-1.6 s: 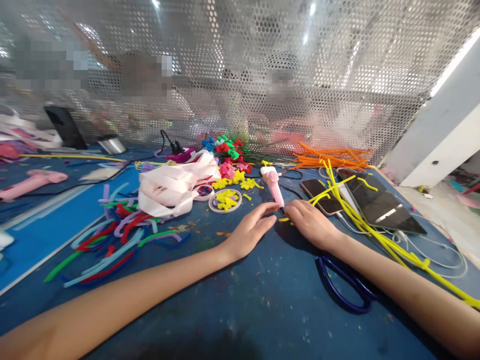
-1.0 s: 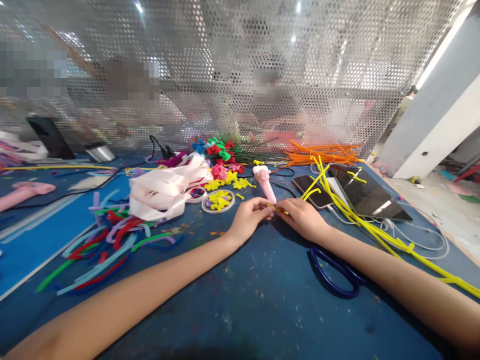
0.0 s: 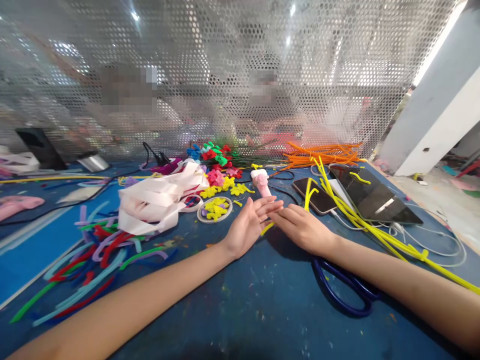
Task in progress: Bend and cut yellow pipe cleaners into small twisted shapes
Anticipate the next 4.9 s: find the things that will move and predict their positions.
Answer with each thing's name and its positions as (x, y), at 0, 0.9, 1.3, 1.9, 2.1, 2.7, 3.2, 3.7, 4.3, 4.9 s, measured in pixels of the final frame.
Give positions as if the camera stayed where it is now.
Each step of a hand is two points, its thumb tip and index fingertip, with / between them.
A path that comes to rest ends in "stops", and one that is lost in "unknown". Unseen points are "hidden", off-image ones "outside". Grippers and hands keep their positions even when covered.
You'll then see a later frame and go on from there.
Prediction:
yellow pipe cleaner: (270, 226) (276, 217) (279, 222) (280, 213) (277, 211) (277, 209) (274, 215) (284, 236) (283, 216) (278, 215)
left hand: (251, 197)/(276, 198) (256, 206)/(286, 200) (270, 226)/(289, 205) (273, 215)/(275, 215) (272, 214)/(272, 214) (264, 210)/(264, 208) (268, 213)/(278, 210) (280, 223)/(280, 216) (271, 215)/(272, 213) (278, 217)/(278, 222)
right hand: (279, 226)/(272, 222) (282, 218)/(284, 224) (284, 217)/(290, 225) (280, 216)/(284, 217) (284, 212)/(281, 213) (285, 213)/(281, 211) (285, 216)/(285, 220) (282, 220)/(279, 220) (282, 220)/(284, 210) (282, 222)/(280, 225)

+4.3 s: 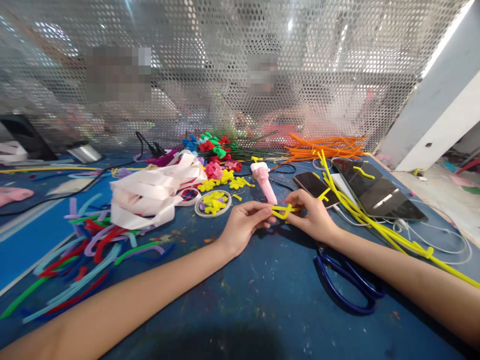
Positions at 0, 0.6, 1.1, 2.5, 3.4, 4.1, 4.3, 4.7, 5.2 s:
yellow pipe cleaner: (285, 212) (280, 210) (279, 211) (284, 216) (282, 227) (281, 222) stops
left hand: (273, 210)/(273, 208) (279, 213)/(280, 218) (278, 214)/(279, 224) (278, 214)/(280, 223) (283, 220)/(281, 225) (279, 215)/(276, 219) (278, 214)/(274, 218) (277, 215)/(274, 219) (277, 219)/(273, 224)
right hand: (283, 215)/(286, 205) (283, 217)/(282, 220) (284, 213)/(279, 215) (282, 220)/(281, 219) (281, 217)/(280, 217) (283, 212)/(284, 216) (282, 212)/(286, 215) (281, 216)/(280, 215) (283, 217)/(280, 220)

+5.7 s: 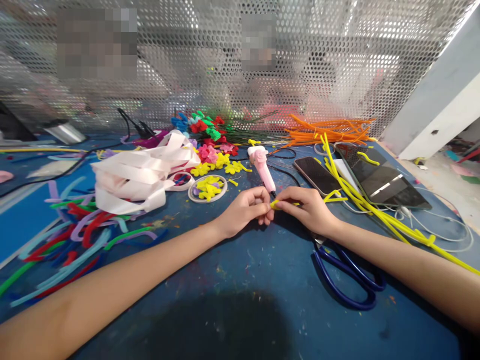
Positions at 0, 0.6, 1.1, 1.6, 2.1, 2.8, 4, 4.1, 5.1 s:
left hand: (274, 206)/(267, 207) (274, 206)/(272, 203) (274, 201)/(273, 198) (273, 197)/(276, 200) (276, 201)/(274, 198) (282, 211)/(280, 213) (275, 198)/(274, 197) (275, 200)/(274, 197) (274, 207)/(277, 201)
right hand: (277, 205)/(274, 207) (278, 204)/(274, 207) (280, 197)/(278, 206) (277, 202)/(276, 209) (279, 200)/(273, 195) (279, 207)/(276, 210) (278, 205)/(278, 211) (278, 205)/(278, 212) (276, 208)/(279, 217)

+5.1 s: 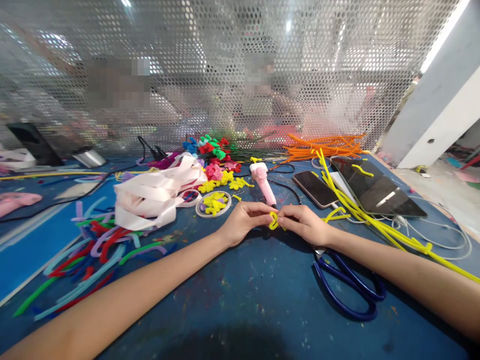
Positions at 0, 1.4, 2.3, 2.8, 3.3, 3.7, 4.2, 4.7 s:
yellow pipe cleaner: (275, 221) (276, 207) (273, 230) (286, 230) (299, 251) stops
left hand: (274, 219)/(277, 214) (262, 197)/(259, 194) (266, 204)/(264, 190) (262, 201)/(261, 197) (272, 220)/(269, 217) (273, 221)/(275, 211) (273, 227)/(270, 222) (273, 224)/(270, 220)
right hand: (277, 221)/(280, 230) (284, 208)/(278, 202) (274, 226)/(270, 236) (287, 229)/(279, 206) (277, 216)/(275, 220) (275, 222)/(275, 227) (274, 228)/(279, 237) (274, 227)/(279, 234)

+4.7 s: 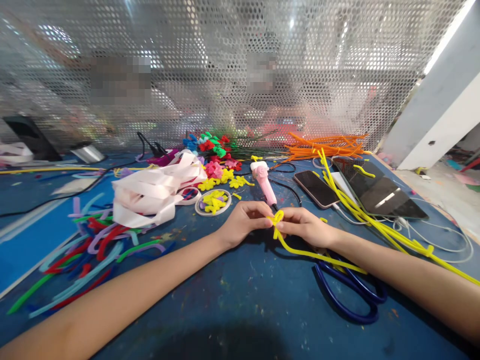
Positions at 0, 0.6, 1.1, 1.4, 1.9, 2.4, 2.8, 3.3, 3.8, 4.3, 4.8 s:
yellow pipe cleaner: (300, 253) (297, 250) (293, 236) (291, 229) (290, 217) (271, 227) (276, 228) (271, 238) (279, 222) (284, 242) (275, 232)
left hand: (274, 224)/(270, 220) (275, 212)/(274, 215) (267, 201)/(266, 202) (262, 197)/(258, 196) (264, 199)/(262, 198) (258, 197)/(254, 197) (254, 192)/(248, 195) (266, 207)/(262, 208) (267, 226)/(269, 224) (275, 218)/(275, 217) (280, 219)/(280, 218)
right hand: (275, 227)/(279, 234) (279, 214)/(275, 213) (279, 219)/(280, 216) (273, 233)/(263, 222) (276, 221)/(268, 229) (278, 243)/(263, 244) (284, 223)/(260, 222) (275, 231)/(296, 263) (272, 237)/(293, 252) (282, 211)/(279, 224) (286, 209)/(282, 209)

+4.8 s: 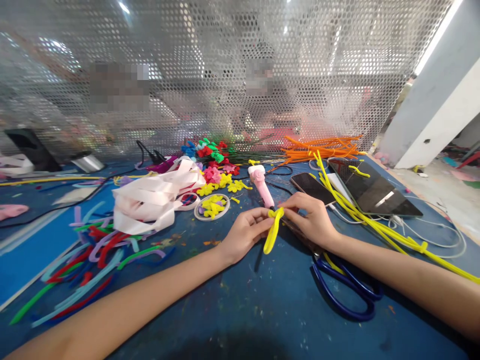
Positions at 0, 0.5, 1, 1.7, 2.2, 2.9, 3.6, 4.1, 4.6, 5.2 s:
yellow pipe cleaner: (272, 234) (296, 213) (297, 208) (277, 221) (280, 224) (279, 222) (281, 226) (281, 226) (277, 229) (277, 230)
left hand: (277, 221)/(277, 220) (285, 236)/(286, 243) (283, 233)/(284, 239) (277, 221)/(278, 222) (280, 226)/(279, 229) (278, 236)/(277, 241) (281, 241)/(277, 243) (281, 238)/(277, 245) (277, 232)/(276, 244) (279, 236)/(272, 248)
right hand: (283, 210)/(278, 211) (308, 178)/(306, 181) (317, 183)/(310, 176) (281, 221)/(280, 223) (283, 223)/(283, 226) (283, 226)/(291, 234) (286, 237)/(284, 243) (283, 237)/(278, 242) (280, 236)/(282, 232) (279, 236)/(281, 237)

